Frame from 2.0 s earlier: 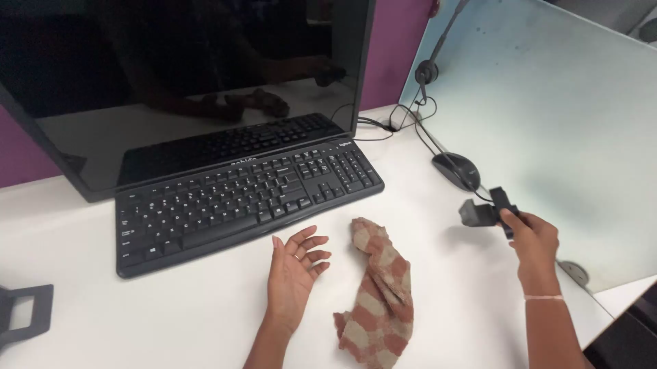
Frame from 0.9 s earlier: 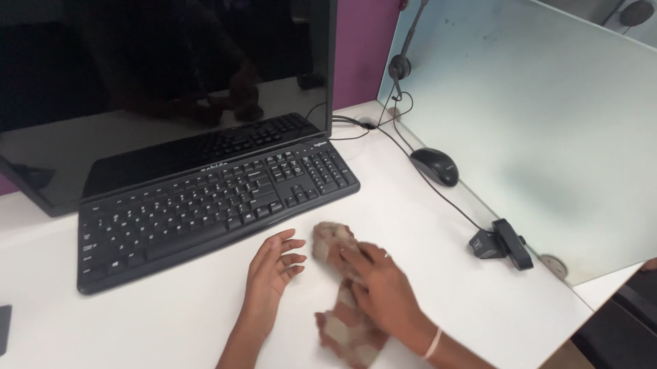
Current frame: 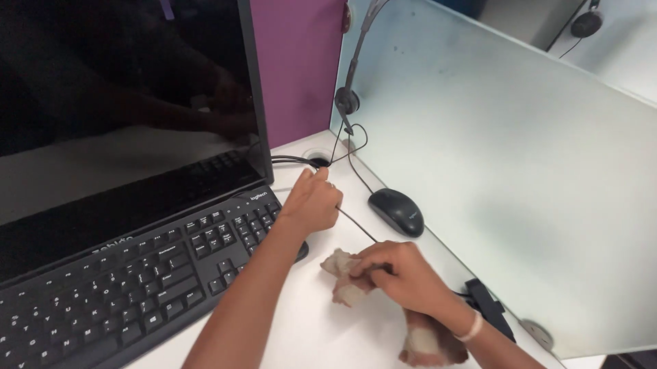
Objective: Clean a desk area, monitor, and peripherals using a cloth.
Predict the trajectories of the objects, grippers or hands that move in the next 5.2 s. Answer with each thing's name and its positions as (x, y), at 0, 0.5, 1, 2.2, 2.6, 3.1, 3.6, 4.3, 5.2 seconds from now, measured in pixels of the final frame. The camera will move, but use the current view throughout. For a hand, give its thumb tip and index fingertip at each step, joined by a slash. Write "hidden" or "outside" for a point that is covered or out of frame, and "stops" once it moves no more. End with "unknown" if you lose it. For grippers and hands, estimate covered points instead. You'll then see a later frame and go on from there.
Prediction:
brown patterned cloth: (395, 302) (440, 298) (463, 282) (469, 303) (467, 296) (453, 259) (371, 180) (349, 183) (368, 193)
black wired mouse: (396, 211) (404, 211) (405, 217) (312, 318) (305, 335) (326, 304) stops
left hand: (326, 207)/(331, 208) (387, 242)/(399, 205) (385, 220)/(411, 195) (292, 314)/(343, 311) (289, 332)/(333, 329) (332, 242)/(361, 227) (336, 167)/(358, 144) (318, 139)/(313, 113) (316, 148)/(316, 119)
right hand: (378, 276)/(357, 272) (458, 274)/(440, 259) (487, 290)/(471, 267) (486, 284)/(471, 267) (485, 283)/(470, 265) (442, 200)/(429, 188) (376, 189)/(363, 172) (308, 161)/(307, 153) (357, 162)/(356, 149)

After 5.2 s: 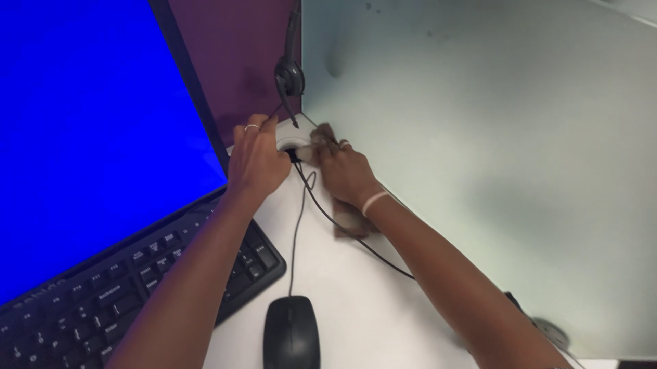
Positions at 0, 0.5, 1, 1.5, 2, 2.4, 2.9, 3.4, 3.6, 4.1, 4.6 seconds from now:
brown patterned cloth: (341, 200) (405, 260) (343, 202) (346, 227) (314, 274) (314, 274) (329, 231) (350, 224) (320, 225) (330, 218) (334, 215)
left hand: (274, 154)/(272, 118) (277, 163)/(280, 119) (287, 172)/(287, 137) (224, 242)/(222, 202) (239, 279)/(243, 239) (209, 282)/(211, 239) (211, 282)/(212, 240) (219, 276)/(216, 238) (214, 275)/(215, 238) (212, 278)/(216, 237) (217, 268)/(214, 232)
right hand: (328, 162)/(326, 146) (381, 209)/(382, 207) (304, 166)/(297, 146) (319, 206)/(305, 176) (387, 283)/(374, 218) outside/(617, 350) (323, 228)/(311, 204) (310, 176)/(312, 154) (307, 218)/(295, 202) (306, 196)/(299, 181) (307, 193)/(300, 171)

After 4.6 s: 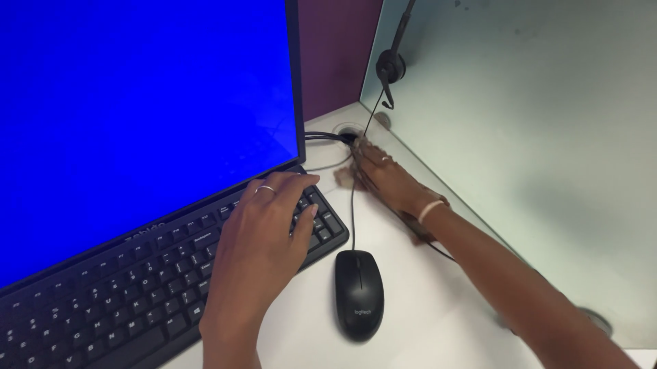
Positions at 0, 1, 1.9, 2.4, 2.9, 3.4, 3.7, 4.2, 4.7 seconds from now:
brown patterned cloth: (390, 193) (387, 182) (403, 183) (399, 201) (395, 190) (394, 189) (394, 198) (344, 92) (371, 150)
left hand: (311, 207)/(310, 178) (314, 212)/(315, 175) (314, 218)/(315, 180) (316, 215)/(313, 181) (309, 218)/(307, 174) (308, 214)/(306, 173) (306, 217)/(303, 178) (291, 210)/(289, 173) (290, 205)/(284, 174)
right hand: (364, 171)/(359, 150) (350, 153)/(360, 138) (345, 154)/(353, 138) (360, 182)/(353, 165) (340, 186)/(336, 162) (326, 170)/(325, 143) (363, 188)/(345, 163) (351, 96)/(347, 88) (346, 117)/(351, 110)

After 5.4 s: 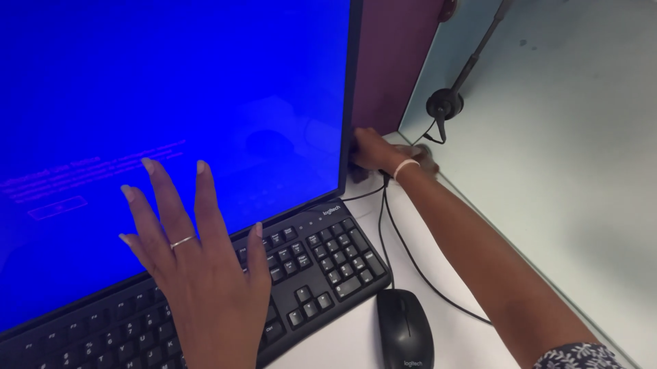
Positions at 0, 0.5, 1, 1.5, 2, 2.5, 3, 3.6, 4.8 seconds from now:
brown patterned cloth: (413, 157) (411, 158) (404, 189) (407, 196) (419, 206) (478, 260) (479, 260) (544, 362) outside
black wired mouse: (404, 331) (404, 331) (404, 331) (404, 331) (404, 331) (404, 331) (404, 331) (404, 331) (521, 368)
black keyboard: (169, 323) (169, 323) (169, 323) (169, 323) (169, 323) (169, 323) (169, 323) (169, 323) (185, 334)
left hand: (259, 227)/(201, 166) (263, 240)/(207, 183) (276, 243)/(227, 183) (282, 238)/(236, 180) (280, 239)/(235, 180) (329, 250)/(292, 186) (341, 293)/(325, 229) outside outside
right hand: (355, 152)/(353, 145) (359, 153)/(351, 141) (363, 158)/(354, 152) (380, 155)/(375, 139) (400, 161)/(403, 148) (430, 204)/(432, 180) (424, 214)/(421, 191) (461, 299)/(450, 290) outside

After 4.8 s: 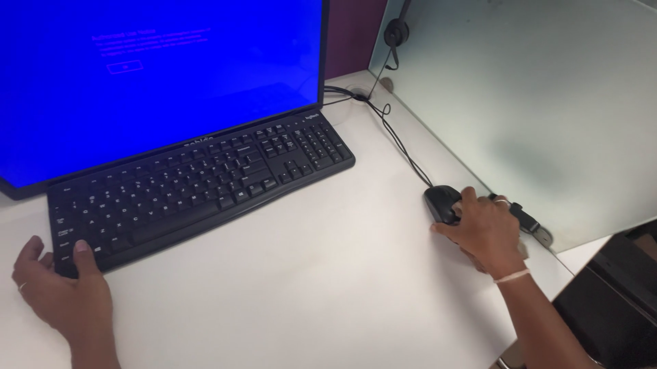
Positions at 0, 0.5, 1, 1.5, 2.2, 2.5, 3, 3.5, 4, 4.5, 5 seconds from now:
brown patterned cloth: (472, 228) (352, 193) (367, 242) (413, 287) (299, 49) (311, 23) (357, 53) (389, 168) hidden hidden hidden
black keyboard: (203, 190) (208, 189) (207, 234) (248, 316) (273, 276) (273, 276) (273, 276) (273, 276) hidden hidden hidden
black flat-screen monitor: (154, 72) (154, 72) (154, 72) (154, 72) (154, 72) (155, 48) (174, 78) (224, 172) (285, 254) (299, 271) (294, 278)
left hand: (85, 249)/(33, 243) (61, 227)/(47, 225) outside/(2, 269) outside outside outside outside outside outside outside outside
right hand: (442, 229)/(468, 210) (326, 127)/(339, 148) (353, 161)/(355, 182) (404, 231)/(409, 245) outside outside outside (486, 86)/(422, 100) (571, 198)/(484, 200) (493, 283)/(476, 230) (506, 277)/(481, 231)

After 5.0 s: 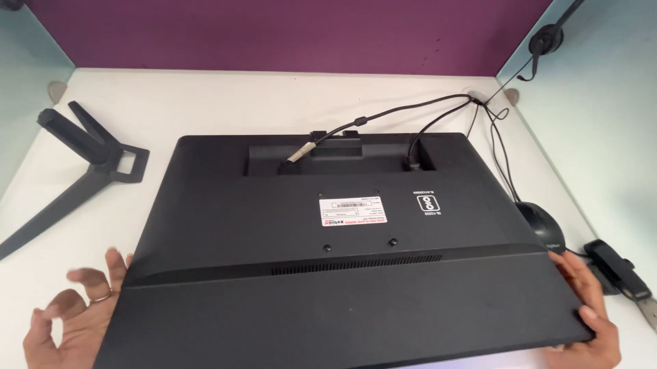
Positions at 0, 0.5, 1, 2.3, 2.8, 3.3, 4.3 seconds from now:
brown patterned cloth: hidden (559, 350) (550, 355) (428, 154) (423, 161) (442, 66) (418, 3)
left hand: (43, 304)/(60, 323) (126, 299)/(115, 251) (143, 307)/(100, 264) (147, 299)/(140, 248) (156, 111)/(161, 106) (146, 121)/(184, 126) (155, 134)/(189, 142)
right hand: (577, 306)/(563, 256) (586, 302)/(552, 262) (585, 302)/(558, 281) (458, 76)/(439, 92) (438, 154)/(435, 117) (449, 54)/(466, 41) (434, 3)/outside

